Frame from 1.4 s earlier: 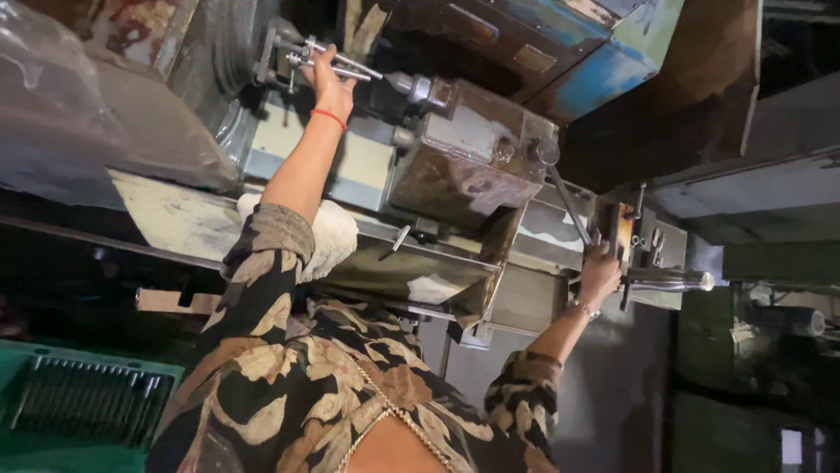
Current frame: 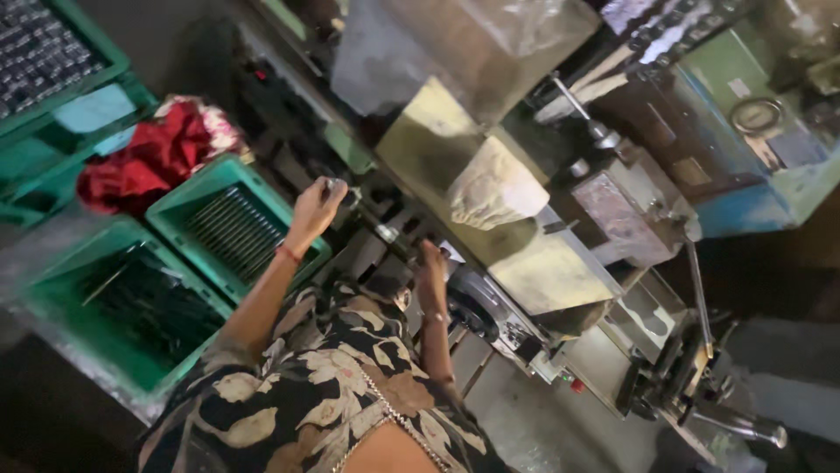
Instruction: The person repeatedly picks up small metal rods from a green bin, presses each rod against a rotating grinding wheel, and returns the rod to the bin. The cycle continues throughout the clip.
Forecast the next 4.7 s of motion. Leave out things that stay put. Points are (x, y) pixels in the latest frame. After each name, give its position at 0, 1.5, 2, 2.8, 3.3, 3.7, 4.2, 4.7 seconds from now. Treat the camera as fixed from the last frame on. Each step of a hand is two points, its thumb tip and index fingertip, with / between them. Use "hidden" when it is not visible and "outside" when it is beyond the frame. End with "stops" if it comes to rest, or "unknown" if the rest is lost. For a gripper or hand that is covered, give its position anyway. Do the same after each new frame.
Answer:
steel rod: (324, 194) (245, 225) (272, 271) (273, 281) (273, 281) hidden hidden hidden
steel rod: hidden hidden hidden hidden (159, 294) (309, 263) (330, 268) (319, 277)
ring-shaped metal dog clamp: (336, 188) (244, 228) (328, 206) (415, 298) (375, 284) (338, 259) (343, 269) (342, 274)
left hand: (348, 180)/(337, 190) (260, 210)/(249, 229) (288, 253)/(276, 241) (142, 297)/(143, 282) (170, 303)/(155, 300) (318, 266)/(318, 248) (343, 275)/(341, 255) (346, 285)/(334, 275)
right hand: (431, 240)/(425, 232) (264, 233)/(268, 224) (347, 219)/(345, 213) (412, 299)/(411, 296) (388, 291)/(387, 285) (361, 271)/(356, 263) (360, 286)/(360, 277) (376, 272)/(362, 290)

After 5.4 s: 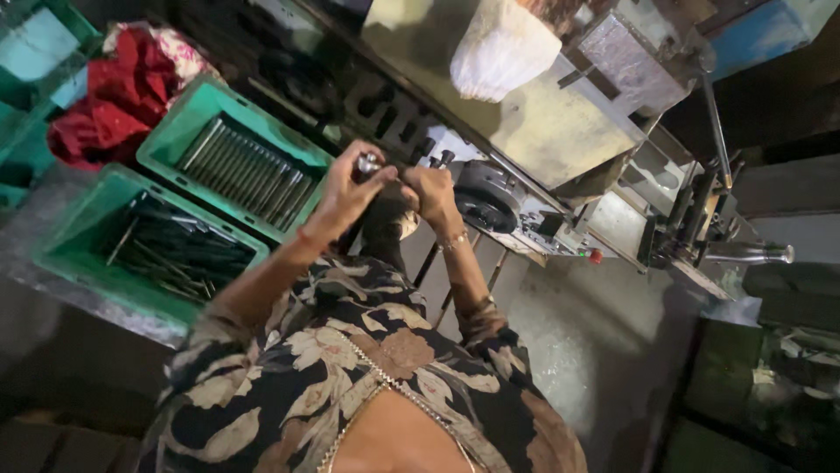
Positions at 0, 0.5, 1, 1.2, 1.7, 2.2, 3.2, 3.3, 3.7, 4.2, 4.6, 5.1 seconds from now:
steel rod: (364, 171) (379, 182) (376, 182) (371, 203) (382, 204) (403, 129) outside outside outside outside outside outside
ring-shaped metal dog clamp: (381, 168) (398, 182) (401, 181) (407, 182) (415, 183) (431, 85) hidden hidden hidden hidden outside outside
long metal tailstock lever: (717, 131) (717, 131) (717, 131) (717, 131) (717, 131) (717, 131) (693, 150) (695, 148) (697, 145) (700, 140) (708, 137) (714, 132)
left hand: (397, 173)/(382, 160) (410, 185)/(401, 178) (407, 177)/(405, 176) (415, 179)/(408, 176) (423, 178)/(417, 177) (448, 86)/(436, 90) outside outside outside outside outside outside
right hand: (396, 187)/(407, 182) (417, 200)/(419, 194) (404, 222)/(403, 232) (415, 218)/(406, 225) (425, 215)/(430, 232) (553, 150)/(557, 161) (727, 180)/(708, 202) (725, 180)/(714, 194) (732, 180)/(715, 197) (725, 179)/(717, 192) (740, 172)/(720, 196) (741, 172)/(723, 192)

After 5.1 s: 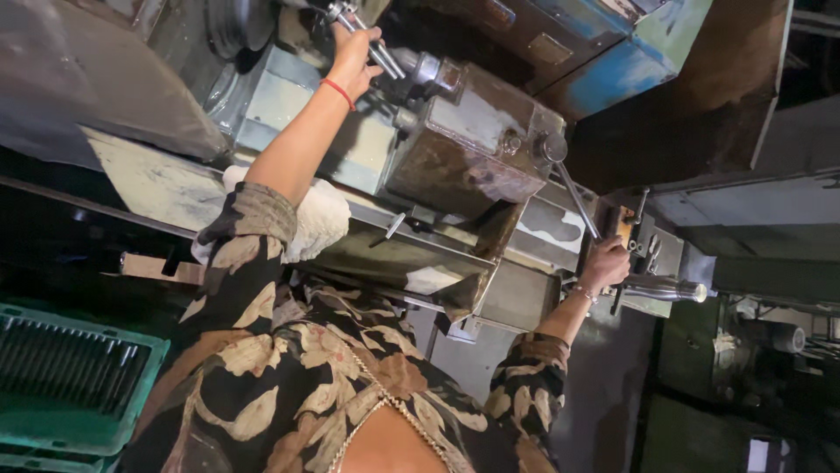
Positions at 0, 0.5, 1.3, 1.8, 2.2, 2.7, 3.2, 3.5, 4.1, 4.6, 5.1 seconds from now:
steel rod: (374, 50) (346, 43) (342, 21) (263, 142) (121, 268) (12, 349) (49, 350) (32, 358) (122, 362) (135, 371) hidden
steel rod: (378, 46) (354, 39) (357, 29) (358, 27) (358, 27) hidden hidden hidden hidden hidden hidden
ring-shaped metal dog clamp: (344, 9) (318, 10) hidden hidden hidden hidden hidden hidden hidden hidden hidden
ring-shaped metal dog clamp: (332, 16) (305, 19) outside (272, 127) (135, 261) (24, 347) (58, 342) (45, 346) (105, 258) (269, 313) (287, 344)
long metal tailstock lever: (579, 201) (580, 201) (577, 225) stops
left hand: (386, 19)/outside (357, 9)/outside outside (301, 141)/(288, 157) (155, 257)/(123, 261) (39, 313)/(40, 347) (55, 306)/(60, 344) (33, 319)/(42, 350) (131, 342)/(119, 332) (131, 338)/(139, 335) (67, 304)/(37, 281)
right hand: (623, 226)/(613, 242) (623, 226)/(613, 244) (537, 312)/(536, 312) (475, 321)/(464, 319) (285, 274)/(285, 270) (35, 331)/(23, 343) (61, 326)/(56, 328) (51, 341)/(48, 329) (147, 258)/(143, 248) (292, 316)/(292, 309) (307, 350)/(311, 343)

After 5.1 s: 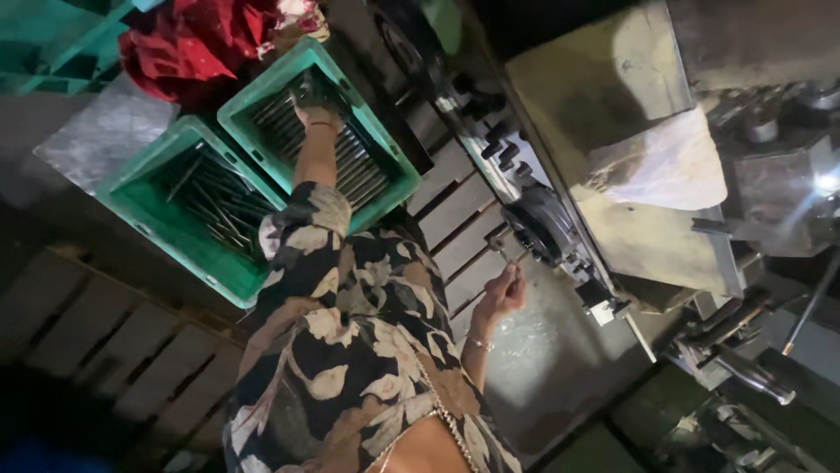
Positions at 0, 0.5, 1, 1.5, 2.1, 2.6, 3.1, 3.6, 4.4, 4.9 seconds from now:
steel rod: hidden hidden hidden hidden hidden hidden (214, 209) (209, 209) (437, 218) (522, 299)
ring-shaped metal dog clamp: (501, 250) (511, 238) (503, 246) (499, 245) (492, 257) (466, 248) (474, 252) (460, 238) (515, 258) (532, 307)
left hand: (352, 105)/(335, 67) (363, 141)/(348, 107) (393, 157)/(379, 125) (343, 179)/(352, 166) (280, 195)/(272, 206) (282, 232)/(270, 202) (260, 211)/(244, 197) (223, 199)/(213, 198) (453, 221)/(445, 216) (527, 317)/(541, 296)
right hand: (513, 264)/(511, 258) (518, 255)/(519, 249) (510, 265)/(511, 259) (509, 266)/(509, 257) (502, 278)/(502, 269) (477, 270)/(478, 259) (480, 270)/(481, 260) (472, 252)/(473, 244) (527, 283)/(528, 270) (544, 330)/(540, 316)

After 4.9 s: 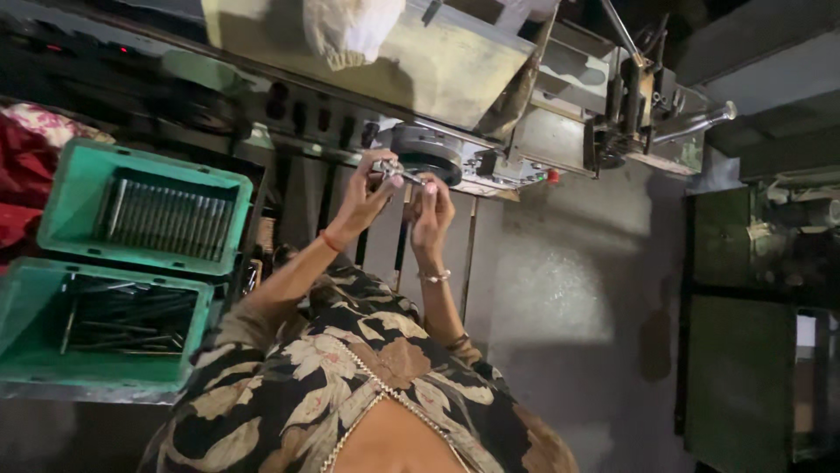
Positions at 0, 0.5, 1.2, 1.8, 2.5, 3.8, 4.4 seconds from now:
steel rod: (382, 171) (383, 149) (377, 93) (400, 43) (432, 5) outside outside
ring-shaped metal dog clamp: (399, 172) (397, 152) (390, 101) (418, 50) outside outside outside
long metal tailstock lever: (621, 29) (621, 29) (621, 29) (621, 29) (621, 29) (603, 6) (604, 4)
left hand: (400, 181)/(395, 157) (413, 156)/(402, 153) (407, 98)/(396, 94) (429, 47)/(421, 46) outside outside outside
right hand: (428, 184)/(418, 177) (427, 168)/(426, 178) (416, 120)/(411, 114) (430, 81)/(428, 89) (482, 7)/(497, 30) (642, 36)/(635, 56) (642, 34)/(636, 56)

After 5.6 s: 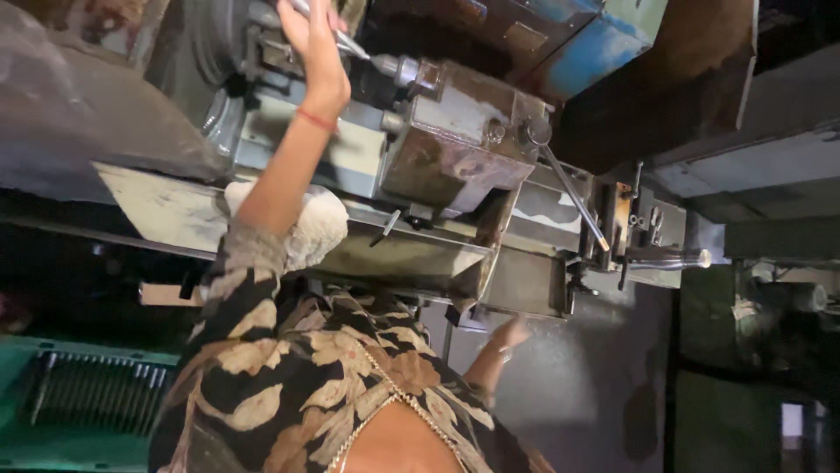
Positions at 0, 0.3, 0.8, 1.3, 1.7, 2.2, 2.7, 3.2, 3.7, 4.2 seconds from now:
steel rod: (319, 24) (287, 165) (148, 313) (198, 335) (283, 402) (190, 459) outside outside (99, 470) hidden
steel rod: (339, 35) (329, 60) (329, 60) hidden hidden hidden hidden hidden hidden hidden
ring-shaped metal dog clamp: (299, 5) (298, 143) (162, 298) (221, 319) (307, 364) (227, 400) (73, 452) outside (109, 422) (254, 434)
left hand: outside (316, 150)/(315, 159) (183, 298)/(169, 301) (240, 303)/(224, 323) (326, 361)/(306, 365) (241, 403)/(226, 403) (81, 418)/(87, 442) (6, 432)/(28, 443) (153, 403)/(151, 399) outside/(53, 445)
right hand: (538, 303)/(527, 306) (480, 329)/(468, 330) (449, 312)/(441, 310) (290, 315)/(280, 325) (343, 354)/(328, 360) (276, 375)/(266, 382) (95, 445)/(93, 433) outside/(8, 463) (141, 435)/(149, 411) (271, 445)/(271, 433)

